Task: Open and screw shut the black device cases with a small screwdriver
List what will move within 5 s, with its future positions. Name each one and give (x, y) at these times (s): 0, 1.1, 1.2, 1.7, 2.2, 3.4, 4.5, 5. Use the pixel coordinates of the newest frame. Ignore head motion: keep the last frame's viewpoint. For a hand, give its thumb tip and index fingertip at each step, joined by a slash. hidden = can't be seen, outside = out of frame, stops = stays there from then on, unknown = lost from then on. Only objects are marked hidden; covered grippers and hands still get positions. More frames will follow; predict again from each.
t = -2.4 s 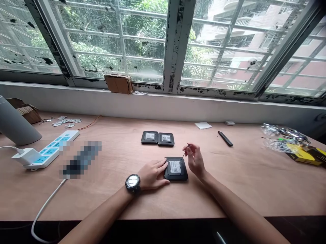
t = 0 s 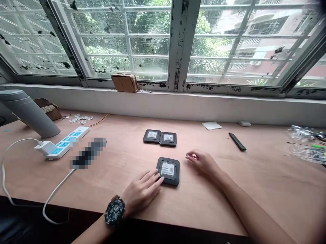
black device case: (168, 171) (134, 136) (137, 134) (139, 134) (154, 135) stops
black device case: (168, 139) (168, 139) (168, 139) (170, 139) (172, 171) (176, 174) hidden (177, 169)
black device case: (152, 136) (152, 136) (152, 136) (153, 136) (169, 138) (172, 138) stops
small red-handled screwdriver: (190, 157) (192, 158) (195, 156) (196, 159) (196, 159) hidden (186, 153) (184, 154)
left hand: (158, 188)/(165, 179) (139, 143)/(137, 135) (142, 140)/(139, 133) (147, 139)/(143, 134) (163, 140)/(159, 135) (175, 194)/(182, 171) unknown
right hand: (188, 157)/(187, 156) (187, 157)/(184, 153) (184, 157)/(182, 153) (163, 154)/(165, 142) (169, 198)/(167, 177) (189, 158)/(190, 158) (190, 151)/(188, 147) (188, 149)/(185, 146)

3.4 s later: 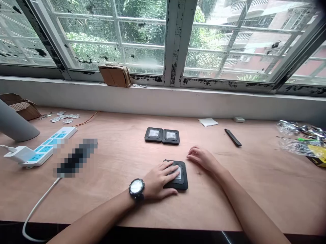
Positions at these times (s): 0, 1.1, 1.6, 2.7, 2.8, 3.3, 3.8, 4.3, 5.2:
black device case: (176, 175) hidden (177, 169) (177, 169) (177, 169) (176, 169) (175, 170) (175, 169) (159, 167)
black case cover with label: hidden (177, 167) (177, 167) (177, 167) (177, 167) (176, 168) (176, 168) (175, 168) (181, 161)
small red-handled screwdriver: hidden (188, 153) (186, 155) (186, 146) (189, 148) (198, 154) stops
right hand: (188, 157)/(189, 157) (191, 151)/(189, 147) (189, 149)/(185, 146) (184, 144)/(180, 140) (187, 147)/(184, 143) (182, 162)/(181, 157) (170, 160)/(179, 157) (170, 158)/(180, 159) (189, 165)/(186, 164)

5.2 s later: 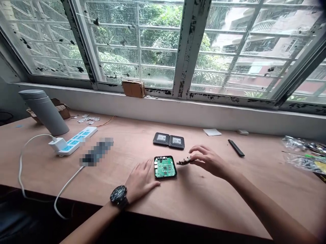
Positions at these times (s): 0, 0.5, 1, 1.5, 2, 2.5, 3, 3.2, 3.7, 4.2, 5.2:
black device case: (165, 167) (165, 166) (166, 167) (167, 166) (177, 171) (173, 173) (173, 173) (173, 173) (177, 170) stops
black case cover with label: (185, 161) (193, 172) (190, 170) (191, 171) (207, 167) (172, 171) (173, 171) (173, 171) (177, 168) stops
left hand: (160, 185)/(155, 159) (157, 177)/(160, 152) (154, 178)/(157, 154) (156, 178)/(160, 153) (164, 177)/(169, 156) (161, 161)/(162, 153) (160, 161)/(163, 154) (161, 161)/(163, 154) (166, 163)/(168, 155) (174, 183)/(180, 180) (170, 176)/(177, 175)
right hand: (192, 164)/(190, 164) (206, 174)/(202, 175) (205, 180)/(202, 162) (199, 186)/(196, 158) (207, 159)/(203, 145) (168, 184)/(163, 160) (168, 184)/(164, 160) (169, 186)/(164, 160) (187, 185)/(184, 156) (180, 185)/(177, 161) (191, 165)/(187, 155)

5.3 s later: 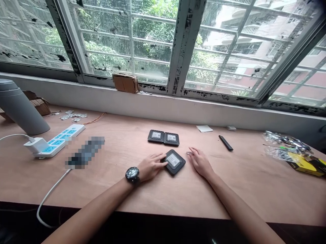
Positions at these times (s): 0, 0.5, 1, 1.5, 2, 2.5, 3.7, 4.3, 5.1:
black device case: (174, 162) (174, 162) (176, 163) (176, 164) (176, 164) (176, 164) (173, 162) (137, 143) (145, 133)
black device case: (171, 139) (171, 139) (171, 139) (171, 139) (171, 139) (171, 139) (171, 139) (171, 139) (175, 146)
small red-handled screwdriver: (191, 153) (192, 146) (188, 147) (184, 147) (170, 147) (169, 146) (193, 149) (204, 152) (204, 152)
left hand: (164, 168)/(170, 165) (173, 175)/(169, 159) (174, 176)/(169, 160) (161, 151)/(160, 154) (157, 148)/(155, 155) (157, 148)/(155, 154) (178, 178)/(182, 162) (135, 151)/(142, 145) (152, 141)/(154, 135)
right hand: (190, 156)/(188, 149) (193, 141)/(191, 140) (190, 144)/(184, 143) (189, 142)/(187, 142) (175, 142)/(173, 142) (172, 144)/(171, 143) (188, 151)/(186, 151) (185, 150)/(183, 147) (175, 156)/(172, 147)

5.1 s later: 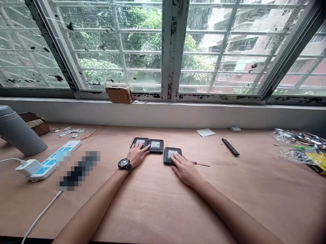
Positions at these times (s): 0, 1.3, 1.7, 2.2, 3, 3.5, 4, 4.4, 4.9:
black device case: (156, 146) (172, 146) stops
black device case: (140, 144) (156, 144) stops
black device case: (173, 156) (175, 183) (173, 181) (175, 182) stops
small red-handled screwdriver: (199, 164) hidden (193, 157) (185, 165) (178, 166) (165, 165) (164, 166) (181, 154) (193, 167)
left hand: (149, 152)/(151, 145) (175, 201)/(175, 174) (159, 175)/(159, 159) (170, 206)/(172, 168) (168, 203)/(170, 167) (159, 194)/(161, 167) (159, 195)/(161, 167) (160, 198)/(163, 166) (172, 206)/(171, 165)
right hand: (173, 168)/(170, 157) (189, 163)/(190, 165) (192, 157)/(192, 156) (191, 160)/(190, 158) (183, 159)/(180, 160) (174, 155)/(170, 157) (170, 157)/(166, 157) (181, 152)/(178, 150) (183, 172)/(181, 167)

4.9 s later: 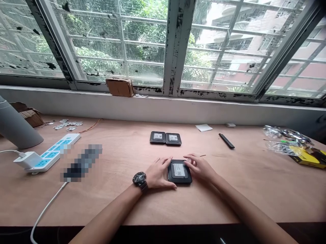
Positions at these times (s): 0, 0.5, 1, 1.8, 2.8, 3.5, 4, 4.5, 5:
black device case: (179, 171) (177, 169) (177, 170) (172, 170) (159, 167) (160, 167) (175, 167) (173, 169) (172, 168)
black case cover with label: (179, 169) (177, 167) (177, 168) (180, 165) (182, 168) (182, 168) (201, 162) (174, 165) (171, 166)
left hand: (177, 192)/(175, 156) (175, 186)/(172, 153) (174, 186)/(170, 152) (172, 185)/(167, 154) (158, 181)/(153, 154) (151, 182)/(149, 156) (167, 183)/(167, 154) (154, 161)/(154, 151) (155, 161)/(155, 152)
right hand: (186, 162)/(183, 158) (173, 162)/(180, 159) (172, 161)/(181, 160) (179, 156)/(183, 156) (195, 168)/(189, 166) (190, 183)/(185, 156) (204, 158)/(205, 142) (169, 175)/(165, 152) (165, 179)/(161, 156)

